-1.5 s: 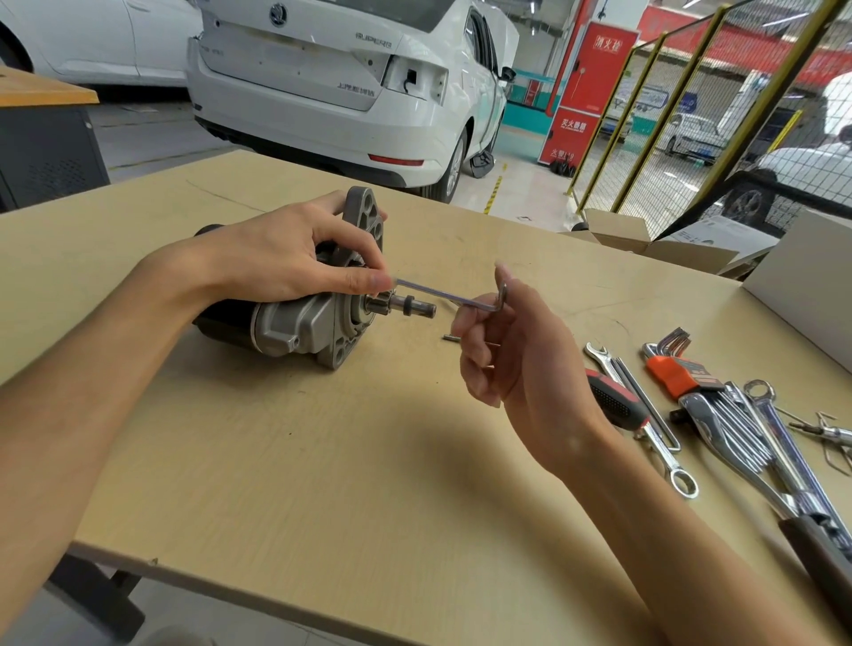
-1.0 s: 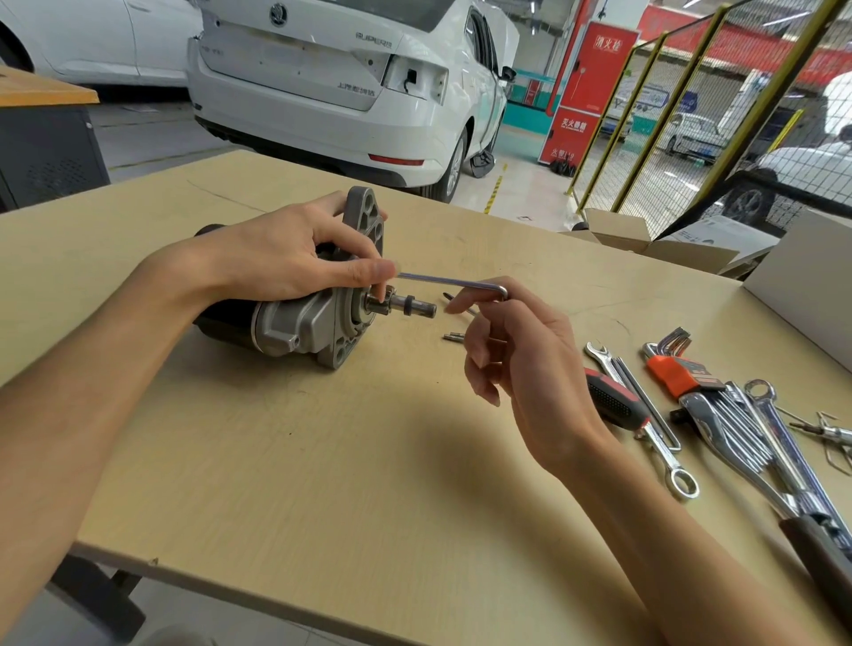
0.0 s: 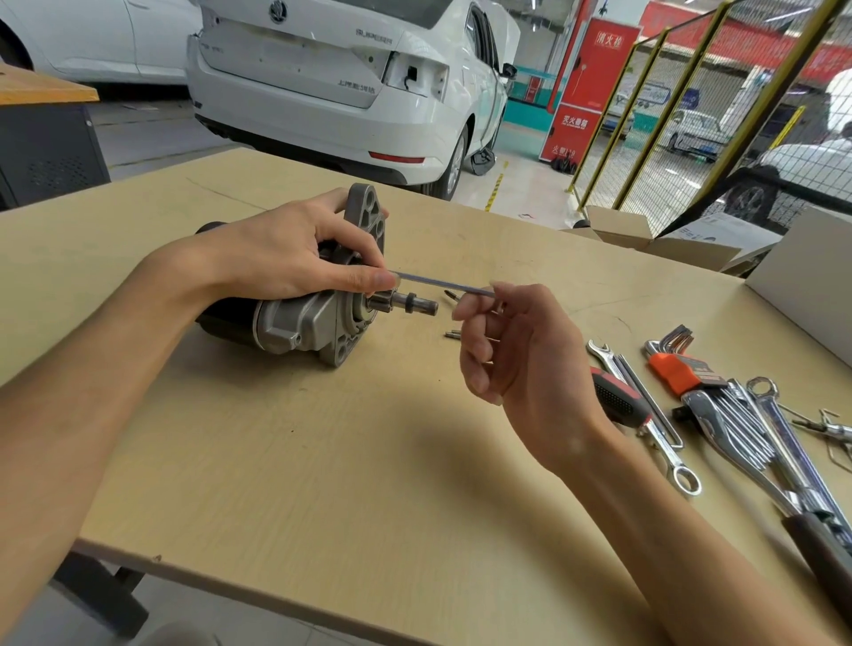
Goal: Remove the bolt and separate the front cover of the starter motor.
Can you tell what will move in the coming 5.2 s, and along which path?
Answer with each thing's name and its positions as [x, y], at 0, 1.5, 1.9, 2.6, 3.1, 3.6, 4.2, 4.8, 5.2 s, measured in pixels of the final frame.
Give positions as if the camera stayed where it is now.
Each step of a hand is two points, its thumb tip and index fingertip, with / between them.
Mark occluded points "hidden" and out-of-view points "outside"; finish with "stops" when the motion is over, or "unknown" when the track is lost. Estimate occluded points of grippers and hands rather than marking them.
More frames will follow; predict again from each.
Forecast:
right hand: [489, 289]/[458, 325] [486, 313]/[443, 319] [488, 298]/[459, 298] [494, 263]/[455, 338] [485, 317]/[441, 322] [496, 297]/[458, 303] [480, 312]/[445, 344] [478, 304]/[438, 298] [481, 302]/[458, 299]

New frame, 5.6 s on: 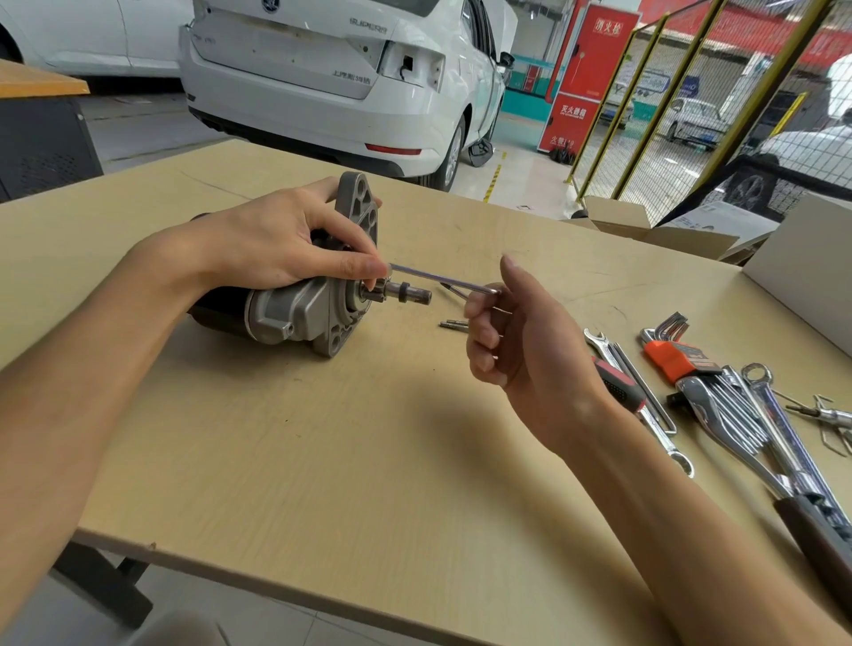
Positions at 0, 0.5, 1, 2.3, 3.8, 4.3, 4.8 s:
right hand: [500, 257]/[469, 318] [458, 267]/[477, 318] [520, 242]/[437, 314] [482, 277]/[446, 288] [473, 304]/[430, 316] [483, 275]/[453, 294] [489, 242]/[451, 312]

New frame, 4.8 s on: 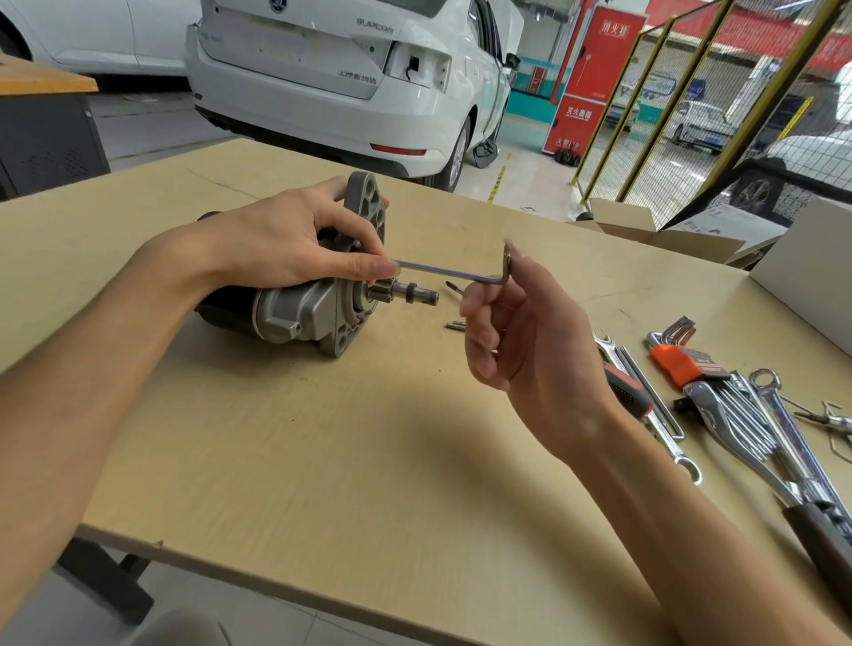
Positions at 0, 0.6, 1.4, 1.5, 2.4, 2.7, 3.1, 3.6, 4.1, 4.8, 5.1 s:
left hand: [390, 273]/[390, 277] [392, 252]/[379, 283] [393, 275]/[389, 281] [394, 277]/[391, 281] [397, 267]/[389, 282] [393, 265]/[399, 282] [399, 257]/[394, 283] [395, 273]/[396, 279] [400, 263]/[400, 274] [396, 269]/[396, 279] [400, 271]/[398, 276]
right hand: [499, 244]/[460, 314] [494, 286]/[454, 286] [488, 282]/[456, 311] [489, 289]/[447, 302] [495, 255]/[456, 313] [486, 301]/[449, 307] [491, 285]/[459, 288] [496, 248]/[466, 317] [489, 303]/[446, 313] [509, 254]/[450, 301] [498, 253]/[454, 314]

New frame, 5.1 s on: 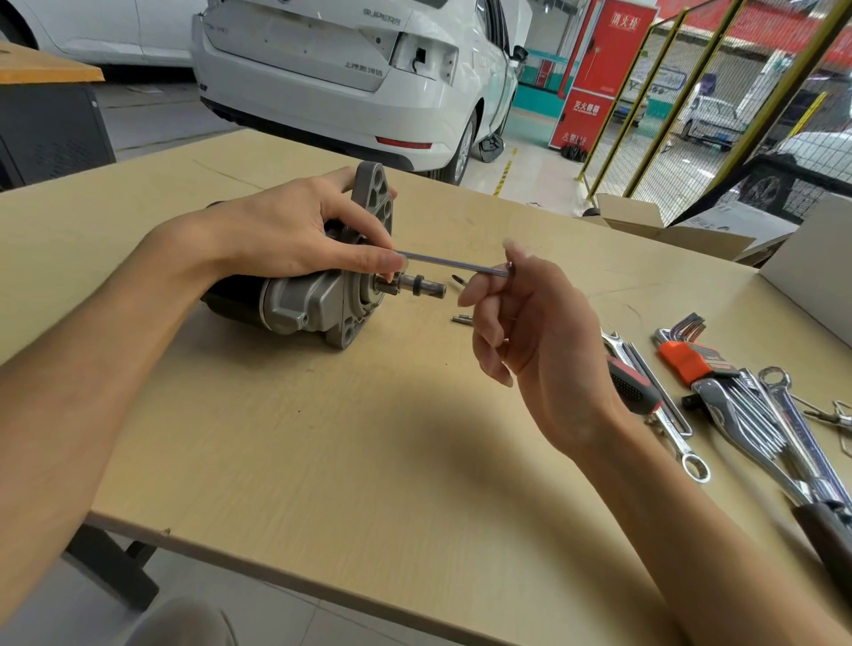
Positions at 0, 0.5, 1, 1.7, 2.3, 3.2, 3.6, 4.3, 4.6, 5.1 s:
right hand: [507, 246]/[461, 308] [500, 293]/[456, 300] [516, 247]/[464, 297] [497, 298]/[461, 312] [501, 276]/[466, 281] [502, 286]/[461, 316] [496, 295]/[452, 301] [497, 277]/[461, 286] [511, 241]/[465, 314] [496, 282]/[460, 300]

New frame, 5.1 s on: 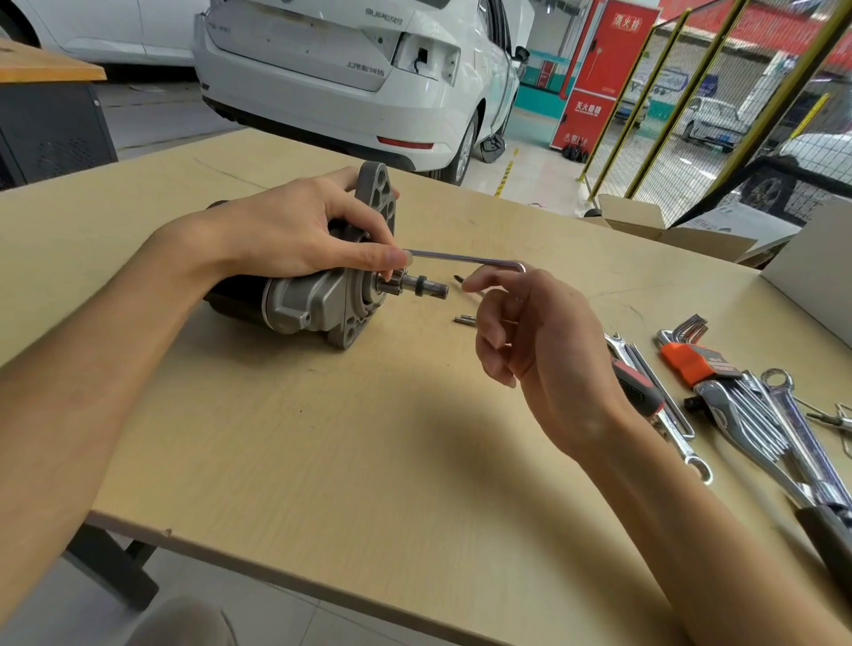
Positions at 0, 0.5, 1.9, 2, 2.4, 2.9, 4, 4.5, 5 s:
right hand: [499, 282]/[463, 299] [503, 278]/[454, 274] [522, 239]/[464, 312] [526, 235]/[463, 314] [505, 272]/[473, 304] [505, 283]/[458, 284] [512, 252]/[456, 316] [504, 239]/[451, 317] [507, 248]/[481, 298]

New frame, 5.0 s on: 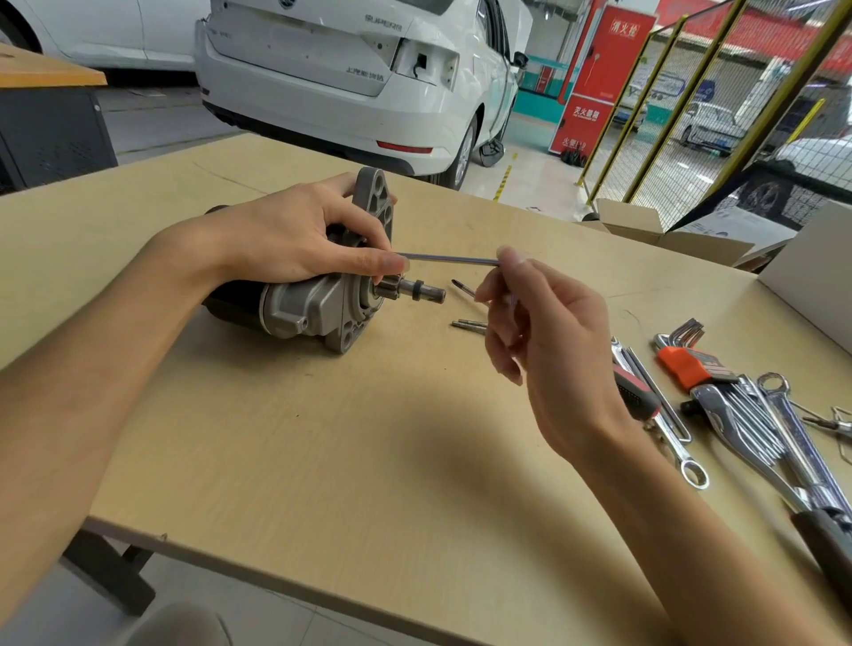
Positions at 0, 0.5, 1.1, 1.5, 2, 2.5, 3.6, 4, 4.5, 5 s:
silver L-shaped hex key: [454, 260] [459, 257] [461, 255] [462, 261] [453, 269] [450, 266] [463, 264] [463, 274] [458, 273] [456, 272]
right hand: [503, 253]/[477, 303] [499, 254]/[470, 293] [514, 265]/[493, 257] [517, 251]/[475, 297] [492, 258]/[465, 319] [474, 253]/[459, 283] [505, 282]/[470, 273] [529, 248]/[489, 277] [493, 268]/[508, 327] [491, 266]/[463, 315]

